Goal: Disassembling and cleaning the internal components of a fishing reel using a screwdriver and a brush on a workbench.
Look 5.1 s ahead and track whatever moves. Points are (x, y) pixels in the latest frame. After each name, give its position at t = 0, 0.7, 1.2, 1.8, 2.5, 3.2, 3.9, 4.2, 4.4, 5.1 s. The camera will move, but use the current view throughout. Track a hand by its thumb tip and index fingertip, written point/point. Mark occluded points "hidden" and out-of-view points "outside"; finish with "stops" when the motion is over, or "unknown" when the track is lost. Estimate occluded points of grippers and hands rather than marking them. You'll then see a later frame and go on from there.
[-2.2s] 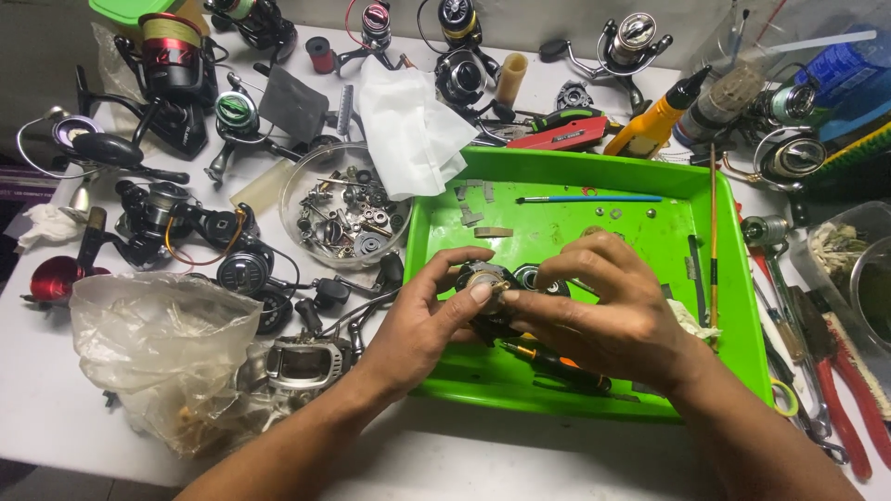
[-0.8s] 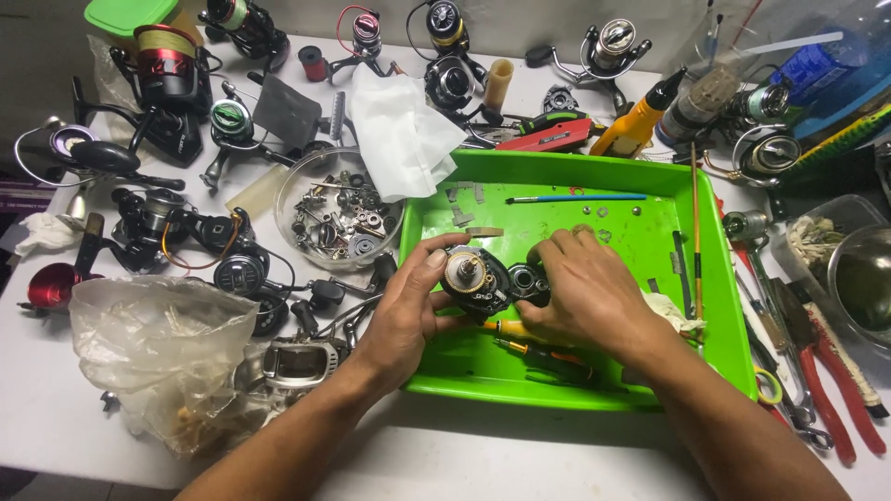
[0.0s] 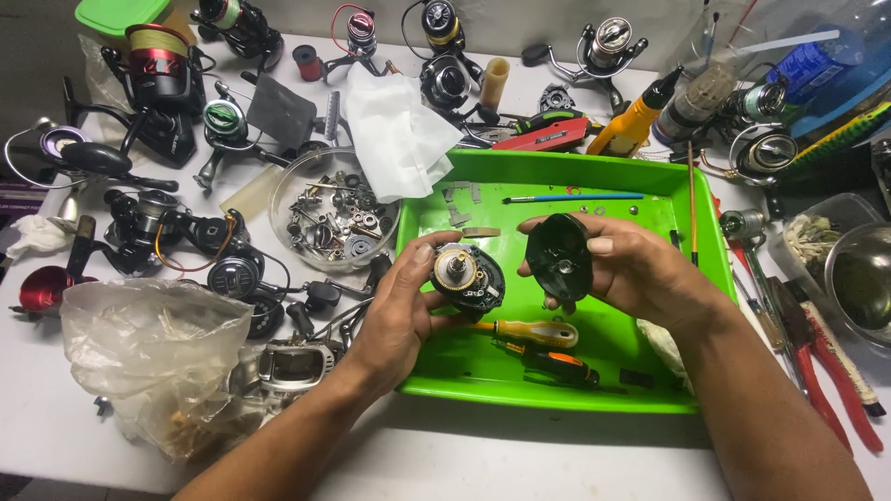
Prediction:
black reel side cover: (560, 260) (555, 270) (548, 266) (494, 267) (485, 274) (493, 267) (481, 275) (484, 277) (483, 275) (543, 260)
left hand: (425, 251)/(456, 235) (432, 255)/(461, 235) (437, 266)/(463, 236) (443, 267)/(469, 246) (442, 262)/(472, 245) (431, 255)/(472, 244) (437, 256)/(475, 245) (447, 262)/(474, 247) (438, 256)/(476, 245) (471, 303)/(459, 227)
right hand: (595, 249)/(524, 227) (589, 265)/(521, 224) (575, 283)/(532, 229) (495, 299)/(491, 235) (480, 300)/(479, 239) (495, 299)/(497, 236) (477, 306)/(478, 246) (475, 307)/(476, 250) (479, 304)/(478, 245) (534, 285)/(540, 233)

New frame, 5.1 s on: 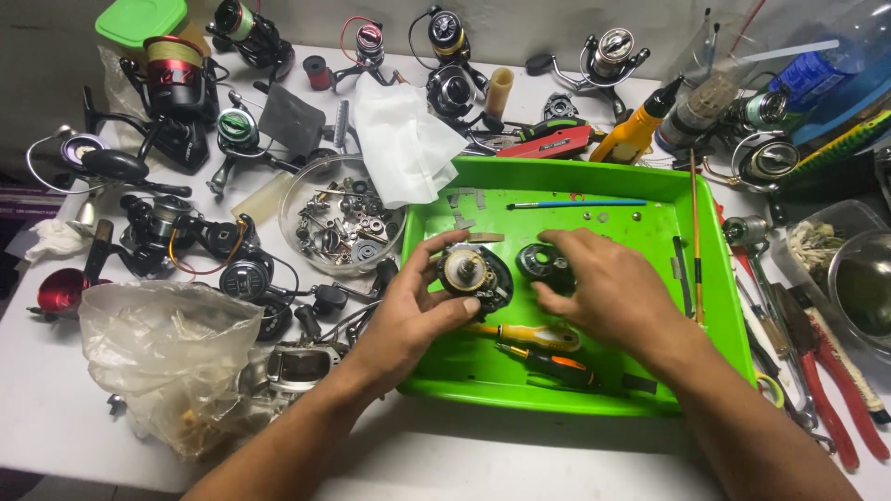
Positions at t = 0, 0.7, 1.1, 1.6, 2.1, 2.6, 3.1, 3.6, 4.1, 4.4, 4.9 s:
black baitcasting reel body with exposed gears: (475, 277) (493, 283) (495, 274) (478, 286) stops
black reel side cover: (546, 264) (525, 262) stops
left hand: (475, 307)/(464, 232) (499, 319)/(482, 237) (497, 305)/(474, 239) (475, 312)/(456, 260) (466, 295)/(464, 275) (466, 290)/(464, 275) (473, 286)/(463, 272) (501, 315)/(494, 302) (506, 313)/(505, 298) (500, 313)/(499, 294) (496, 311)/(492, 291)
right hand: (537, 289)/(543, 238) (549, 269)/(524, 231) (507, 314)/(488, 238) (484, 317)/(475, 252) (481, 315)/(480, 256) (478, 312)/(470, 261) (489, 305)/(483, 257) (501, 304)/(497, 307) (508, 305)/(508, 305) (527, 275)/(524, 291) (648, 239)/(644, 208)

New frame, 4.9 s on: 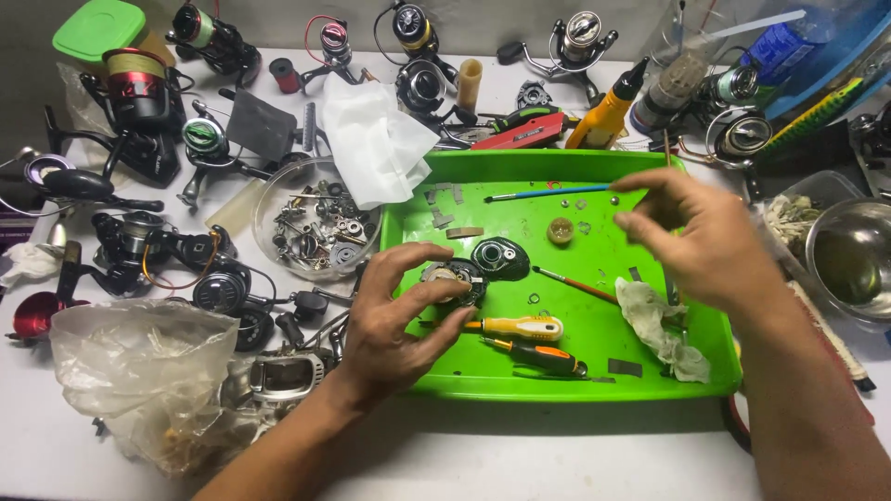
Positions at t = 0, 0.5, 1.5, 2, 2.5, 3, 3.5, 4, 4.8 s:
small metal ball bearing: hidden hidden (482, 325) (481, 324) (480, 324) (479, 323) (484, 326) (492, 340) (492, 341)
red-handled paintbrush: (601, 294) (612, 290) (682, 211) (656, 229) (652, 225) (652, 213) (674, 266) (641, 319) (640, 317)
left hand: (470, 307)/(464, 288) (471, 312)/(466, 290) (483, 331)/(478, 311) (481, 330)/(478, 311) (481, 332)/(479, 311) (481, 329)/(478, 308) (485, 335)/(480, 311) (495, 352)/(487, 324) (496, 353)/(489, 325)
right hand: (619, 225)/(614, 194) (592, 295)/(604, 287) (644, 212)/(624, 209) (616, 233)/(606, 225) (605, 231)/(602, 225) (615, 217)/(609, 224) (640, 273)/(625, 271) (611, 333)/(587, 324) (610, 332)/(585, 327)

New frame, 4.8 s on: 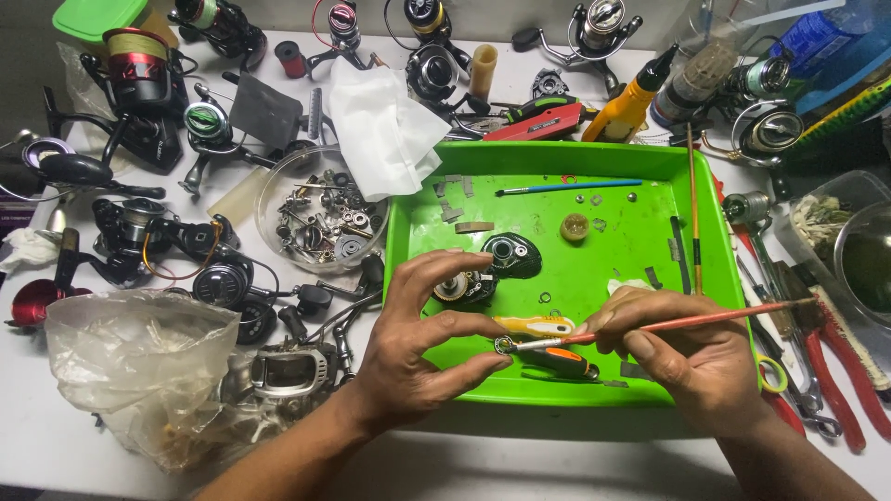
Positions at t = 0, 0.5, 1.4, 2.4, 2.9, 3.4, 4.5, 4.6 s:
red-handled paintbrush: (665, 326) (681, 330) (678, 340) (672, 334) (679, 359) (683, 360) (670, 373) (670, 369)
right hand: (631, 339)/(603, 332) (647, 342)/(618, 336) (633, 352)/(612, 327) (634, 343)/(611, 332) (635, 363)/(608, 343) (635, 359)/(608, 346) (621, 369)/(600, 355) (622, 368)/(599, 354)

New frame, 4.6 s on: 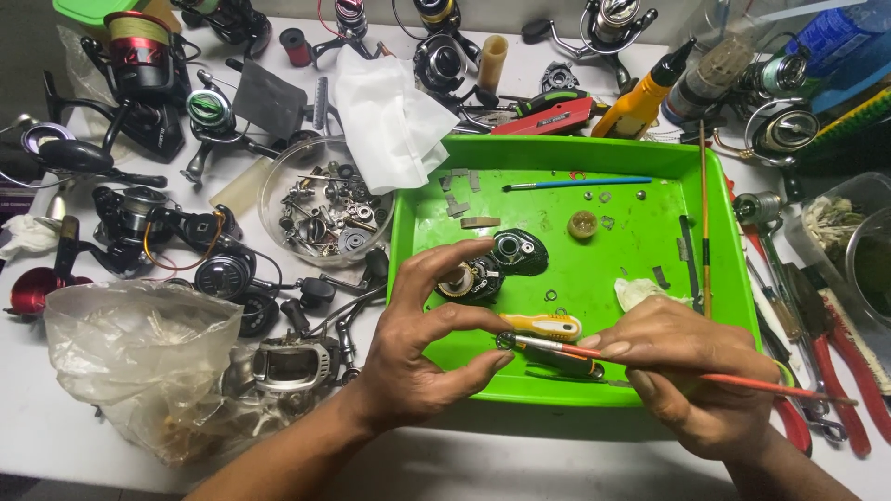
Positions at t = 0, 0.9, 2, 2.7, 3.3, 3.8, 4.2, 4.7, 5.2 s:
red-handled paintbrush: (682, 372) (677, 355) (673, 352) (688, 356) (699, 364) (704, 375) (705, 387) (709, 389) (728, 375)
right hand: (632, 369)/(609, 355) (634, 360)/(604, 346) (640, 357)/(601, 344) (645, 358)/(613, 342) (652, 360)/(619, 345) (658, 367)/(625, 353) (643, 376)/(616, 361) (648, 376)/(617, 364) (668, 368)/(639, 353)

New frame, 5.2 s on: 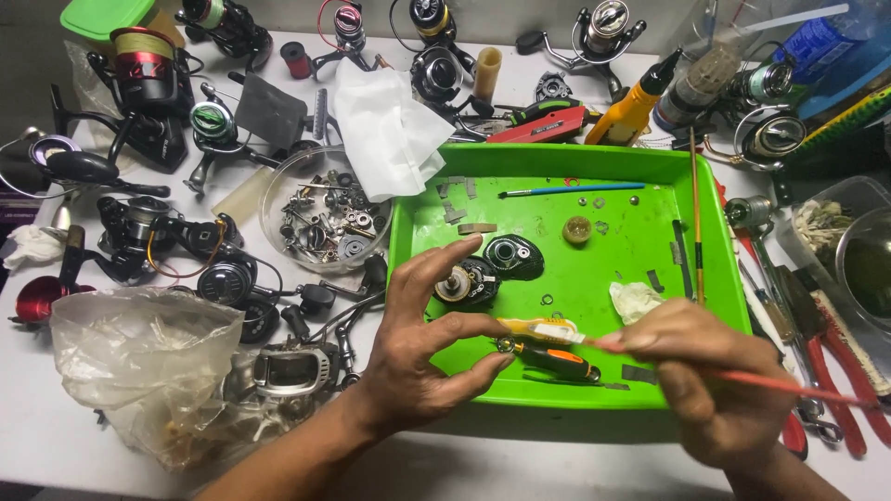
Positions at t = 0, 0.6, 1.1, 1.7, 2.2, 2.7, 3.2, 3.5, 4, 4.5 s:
small metal ball bearing: (505, 345) (502, 335) (503, 335) (502, 337) (500, 340) (499, 342) (495, 336) (491, 334) (497, 340) (505, 350)
red-handled paintbrush: (717, 373) (672, 251) (666, 248) (713, 265) (654, 337) (647, 342) (640, 345) (638, 347) (646, 349) (659, 340)
right hand: (659, 367)/(631, 353) (638, 251)/(626, 240) (632, 249)/(625, 240) (667, 256)/(654, 251) (634, 346)/(607, 337) (623, 356)/(596, 343) (619, 359)/(592, 346) (614, 358)/(591, 348) (624, 360)/(597, 347) (634, 351)/(603, 342)

